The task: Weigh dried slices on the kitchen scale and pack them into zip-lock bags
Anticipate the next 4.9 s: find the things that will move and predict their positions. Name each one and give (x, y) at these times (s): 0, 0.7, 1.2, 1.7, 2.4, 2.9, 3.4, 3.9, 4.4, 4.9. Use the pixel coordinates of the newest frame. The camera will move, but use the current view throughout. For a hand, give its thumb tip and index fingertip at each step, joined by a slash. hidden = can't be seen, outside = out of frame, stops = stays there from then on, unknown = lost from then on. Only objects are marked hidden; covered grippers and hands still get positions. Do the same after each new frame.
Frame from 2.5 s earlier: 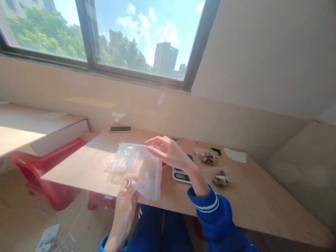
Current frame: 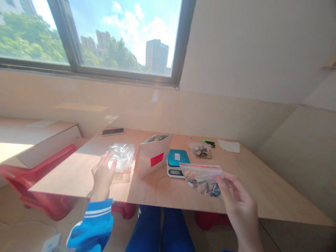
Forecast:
clear zip-lock bag with red seal and label: (203, 180) (185, 204) (170, 203) (173, 190) (190, 196) (181, 190) (182, 193) (182, 192) (168, 183) (149, 174)
bunch of pale and dark dried slices: hidden hidden hidden hidden hidden hidden hidden hidden (188, 182) (178, 135)
left hand: (117, 159)/(116, 155) (179, 191)/(175, 220) (160, 186)/(162, 184) (181, 196)/(177, 203) (171, 190)/(174, 201) (170, 190)/(175, 193) (173, 191)/(176, 189) (174, 189)/(176, 189) (163, 180)/(167, 181) (143, 175)/(146, 170)
right hand: (218, 179)/(216, 176) (195, 198)/(183, 200) (180, 219)/(171, 204) (179, 189)/(175, 190) (203, 184)/(201, 188) (203, 186)/(206, 181) (178, 196)/(176, 182) (178, 194)/(176, 181) (182, 187)/(183, 178) (175, 138)/(178, 128)

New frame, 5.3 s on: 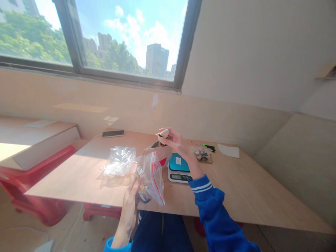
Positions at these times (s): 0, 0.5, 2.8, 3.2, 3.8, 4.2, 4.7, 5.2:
clear zip-lock bag with red seal and label: (149, 178) (149, 178) (156, 180) (158, 177) (157, 180) (154, 178) (151, 175) (150, 170)
bunch of dark dried slices: hidden hidden hidden hidden (155, 186) (155, 181) (165, 167) (157, 159)
left hand: (140, 178)/(142, 171) (141, 179)/(144, 176) (149, 182)/(147, 172) (149, 191)/(146, 172) (147, 185)/(142, 172) (143, 184)/(138, 171) (137, 183)/(132, 169) (142, 178)/(137, 169)
right hand: (162, 138)/(159, 132) (161, 140)/(155, 137) (155, 181)/(148, 170) (159, 188)/(152, 179) (157, 195)/(149, 178) (155, 190)/(151, 181) (161, 174)/(160, 166) (156, 164)/(156, 159)

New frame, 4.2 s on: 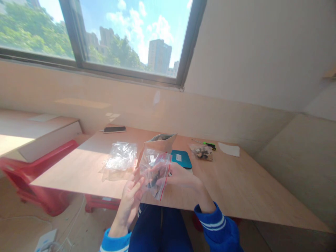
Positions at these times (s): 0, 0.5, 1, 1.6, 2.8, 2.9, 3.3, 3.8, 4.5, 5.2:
clear zip-lock bag with red seal and label: (155, 173) (152, 169) (151, 165) (123, 167) (122, 161) (122, 161) (113, 162) (122, 155) stops
bunch of dark dried slices: (156, 176) (166, 162) (158, 155) (161, 133) hidden hidden hidden hidden hidden hidden
tan dried slices: hidden hidden (167, 192) (167, 192) (167, 192) (166, 192) (166, 193) (166, 193) (166, 138) hidden
left hand: (144, 178)/(140, 166) (139, 177)/(134, 164) (143, 173)/(138, 164) (112, 174)/(110, 169) (112, 173)/(109, 168) (113, 174)/(106, 167) (102, 174)/(96, 170) (113, 154)/(111, 151) (134, 169)/(137, 164) (138, 173)/(139, 173)
right hand: (156, 184)/(152, 175) (162, 169)/(161, 161) (157, 159)/(157, 155) (166, 134)/(163, 131) (139, 171)/(143, 167) (133, 183)/(133, 173) (160, 191)/(157, 182) (172, 195)/(167, 194) (168, 134)/(163, 135) (198, 156)/(196, 152)

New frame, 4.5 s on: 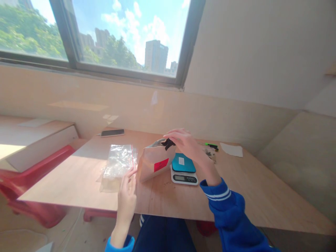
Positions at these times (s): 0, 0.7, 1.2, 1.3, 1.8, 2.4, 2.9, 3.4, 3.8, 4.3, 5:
clear zip-lock bag with red seal and label: (210, 155) (205, 154) (210, 155) (214, 163) (192, 205) (179, 191) (174, 195) (172, 197) (171, 196) (172, 198) (170, 199)
left hand: (135, 177)/(137, 171) (139, 181)/(140, 180) (147, 184)/(149, 185) (152, 185)/(154, 184) (181, 203)/(181, 203) (180, 201)/(175, 208) (180, 202)/(178, 203) (174, 198)/(174, 201) (176, 201)/(176, 203) (175, 200)/(175, 206) (177, 205)/(174, 217)
right hand: (171, 137)/(164, 140) (201, 158)/(198, 154) (212, 158)/(211, 160) (219, 162)/(218, 162) (204, 189)/(200, 188) (178, 195)/(178, 194) (179, 198)/(175, 196) (177, 203)/(171, 201) (177, 205)/(173, 202) (180, 204)/(174, 205) (189, 197)/(186, 197)

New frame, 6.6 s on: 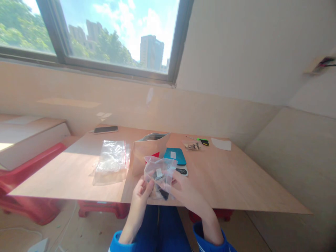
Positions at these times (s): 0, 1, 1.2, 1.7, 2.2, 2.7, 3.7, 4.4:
clear zip-lock bag with red seal and label: (160, 178) (152, 173) (146, 171) (141, 168) (139, 165) (140, 164) (139, 163) (134, 162)
dark curved dried slices: hidden (170, 163) (174, 140) (160, 136) hidden hidden hidden hidden
bunch of pale and dark dried slices: hidden hidden hidden hidden hidden (150, 177) (153, 158) hidden
left hand: (153, 180)/(154, 173) (142, 181)/(143, 174) (135, 181)/(136, 170) (128, 179)/(130, 167) (127, 179)/(130, 166) (139, 181)/(136, 166) (137, 178)/(134, 171) (134, 177)/(132, 174)
right hand: (161, 183)/(155, 173) (168, 171)/(172, 161) (172, 147)/(177, 139) (159, 139)/(157, 130) (161, 139)/(157, 139) (150, 168)/(147, 169) (157, 156)/(156, 153) (159, 142)/(151, 141)

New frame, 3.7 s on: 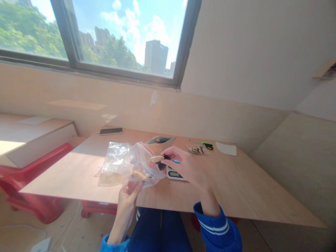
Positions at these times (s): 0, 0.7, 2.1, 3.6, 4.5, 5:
clear zip-lock bag with red seal and label: (144, 165) (139, 164) (129, 163) (119, 160) hidden hidden
bunch of tan and dark dried slices: (140, 175) (136, 173) (153, 167) hidden hidden hidden
left hand: (142, 180)/(139, 173) (139, 180)/(137, 176) (126, 176)/(124, 169) (120, 178)/(116, 166) unknown
right hand: (162, 159)/(162, 156) (164, 145)/(157, 144) (156, 167)/(153, 164) (139, 165)/(142, 155) (193, 153)/(191, 150) (202, 151)/(200, 152)

